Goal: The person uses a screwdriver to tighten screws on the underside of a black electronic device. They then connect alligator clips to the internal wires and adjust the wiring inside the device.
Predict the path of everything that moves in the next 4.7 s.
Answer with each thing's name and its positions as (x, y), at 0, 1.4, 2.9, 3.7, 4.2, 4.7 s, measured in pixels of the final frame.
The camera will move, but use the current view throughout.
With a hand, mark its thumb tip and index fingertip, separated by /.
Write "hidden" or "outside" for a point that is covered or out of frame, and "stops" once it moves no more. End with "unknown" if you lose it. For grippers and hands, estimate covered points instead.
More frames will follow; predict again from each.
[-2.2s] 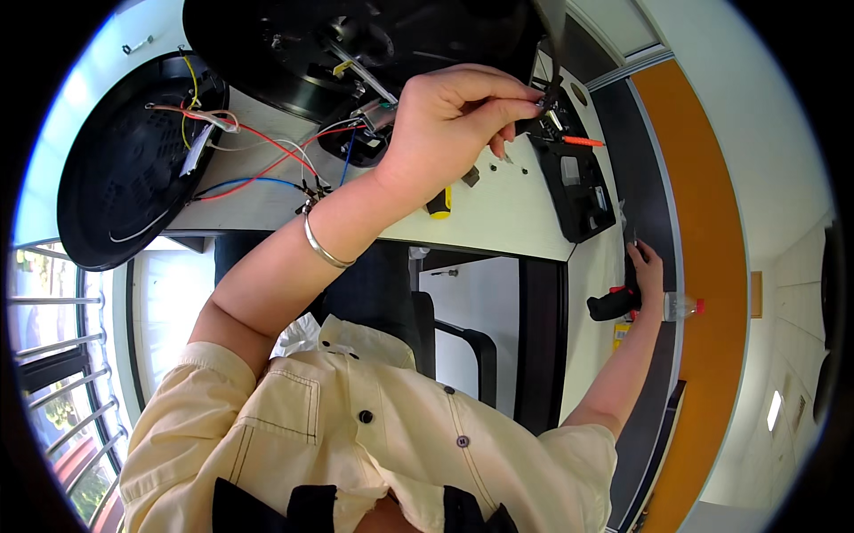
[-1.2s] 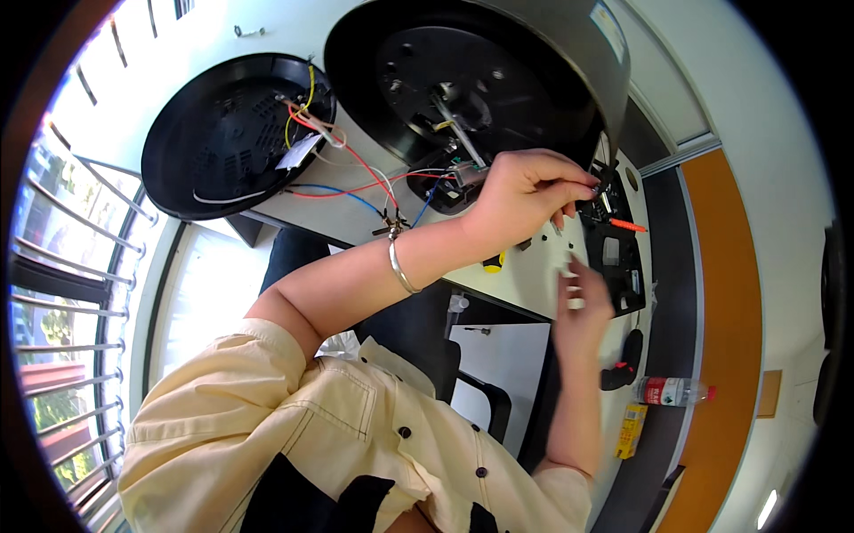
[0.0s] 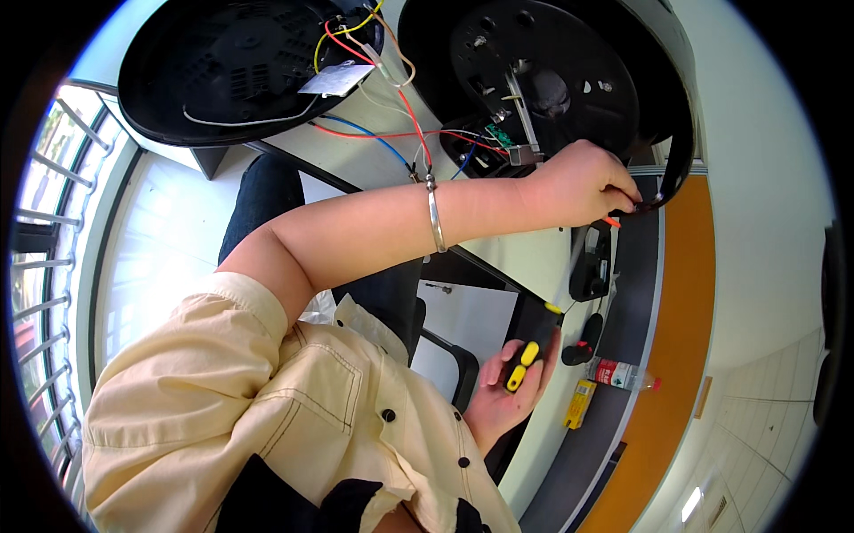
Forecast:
right hand: (537, 363)/(545, 334) (538, 357)/(523, 323) (537, 342)/(523, 306) (546, 345)/(532, 313) unknown

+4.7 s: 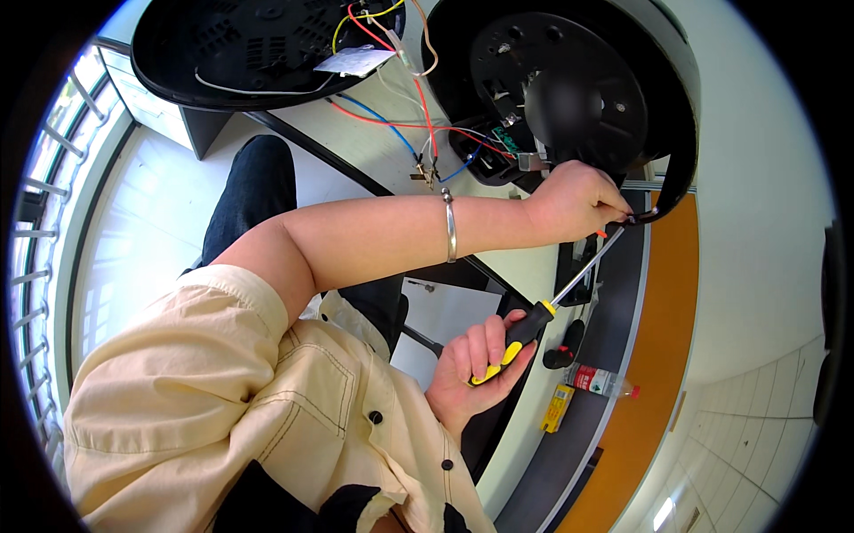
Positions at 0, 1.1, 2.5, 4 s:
black and yellow screwdriver: (532, 321) (544, 320) (533, 318) (558, 381)
right hand: (536, 347)/(524, 312) (547, 345)/(535, 326) (540, 340)/(518, 313) (548, 417)/(561, 382)

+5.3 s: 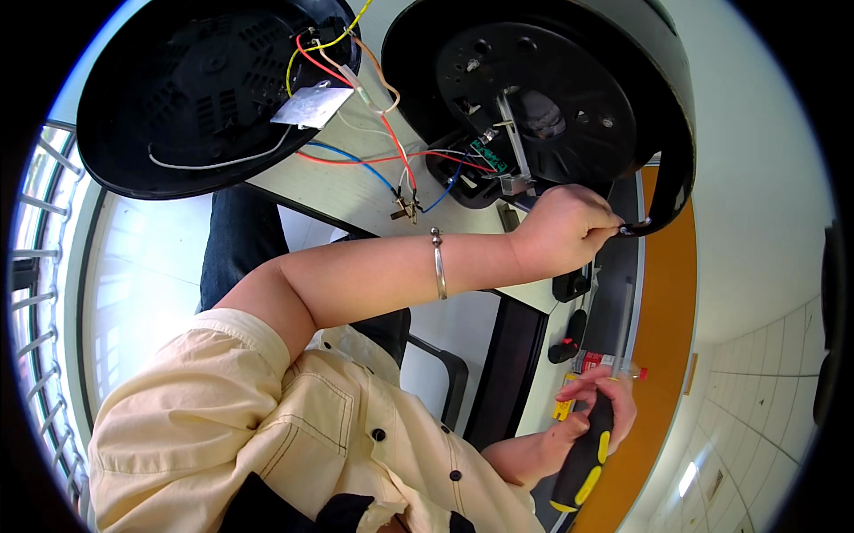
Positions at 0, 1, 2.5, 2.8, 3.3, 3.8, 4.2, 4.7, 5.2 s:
black and yellow screwdriver: (599, 420) (576, 383) (549, 372) (551, 370) (548, 368) (552, 383) (555, 374) (568, 373) (588, 373)
right hand: (576, 417)/(599, 383) (566, 355)/(579, 345) (552, 333)/(575, 315) (555, 332)/(576, 317) (555, 328)/(573, 316) (552, 349)/(567, 335) (555, 337)/(569, 324) (570, 333)/(584, 318) (586, 326)/(600, 323)

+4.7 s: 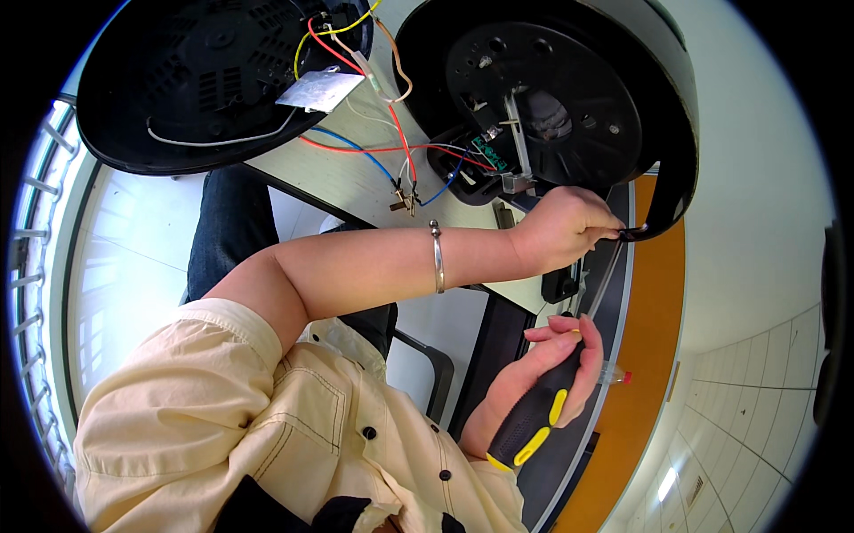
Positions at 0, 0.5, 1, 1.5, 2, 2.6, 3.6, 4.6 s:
black and yellow screwdriver: (562, 373) (582, 374) (582, 365) (632, 370) (700, 355) (686, 365) (655, 346) (716, 299)
right hand: (566, 333)/(579, 319) (582, 327)/(595, 324) (581, 320)/(603, 320) (638, 316)/(638, 328) (698, 283)/(690, 297) (672, 331)/(681, 312) (642, 310)/(651, 291) (681, 267)/(697, 251)

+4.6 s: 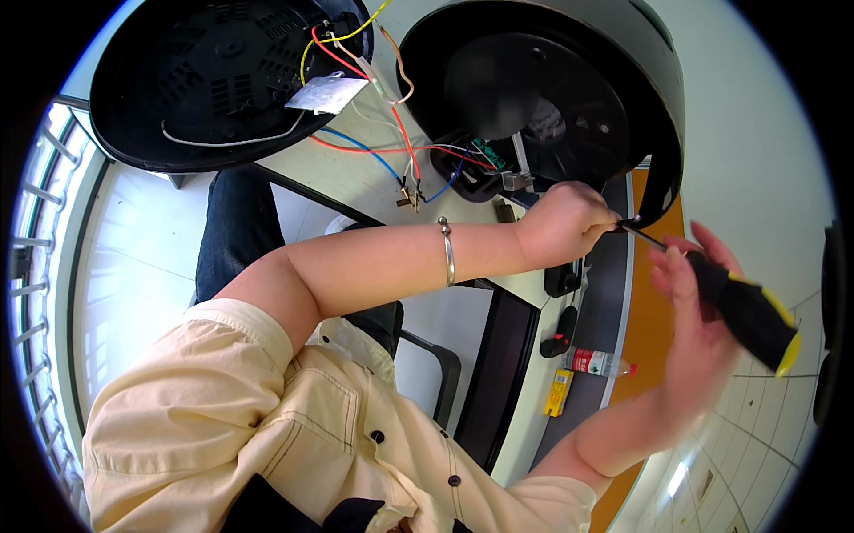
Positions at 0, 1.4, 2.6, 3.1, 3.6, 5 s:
black and yellow screwdriver: (710, 280) (715, 278) (659, 385) (591, 380) (584, 385) (573, 336)
black rice cooker body: (542, 103) (541, 104) (541, 101) (540, 100) (544, 103) (615, 116)
left hand: (608, 227)/(613, 225) (611, 238)/(616, 222) (602, 231)/(611, 215) (605, 224)/(608, 217) (606, 229)/(610, 219) (596, 206)/(606, 211)
right hand: (674, 251)/(689, 236) (675, 249)/(680, 237) (661, 352)/(659, 331) (584, 352)/(597, 334) (584, 355)/(595, 340) (574, 318)/(577, 303)

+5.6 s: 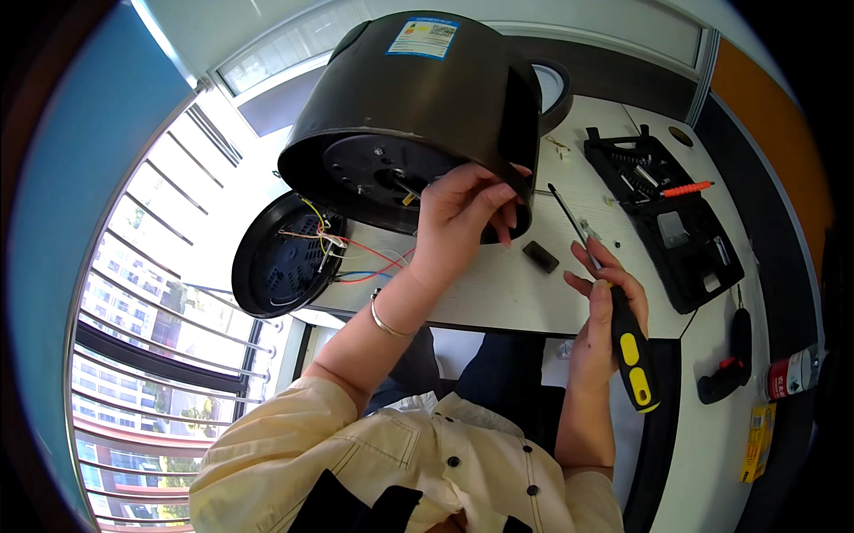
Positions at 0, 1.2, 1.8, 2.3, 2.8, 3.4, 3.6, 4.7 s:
black and yellow screwdriver: (621, 312) (610, 272) (615, 279) (607, 276) (603, 279) (598, 276) (602, 282) (594, 280)
black rice cooker body: (416, 131) (443, 155) (449, 147) stops
left hand: (505, 189)/(517, 180) (543, 200)/(526, 181) (556, 216)/(538, 180) (548, 216)/(532, 186) (537, 182)/(533, 180) (553, 217)/(541, 196) (556, 222)/(542, 201) (550, 210)/(526, 179)
right hand: (603, 284)/(600, 267) (601, 225)/(589, 215) (602, 232)/(600, 218) (593, 227)/(591, 211) (576, 221)/(596, 208) (583, 226)/(584, 209) (586, 227)/(586, 214) (572, 222)/(582, 206)

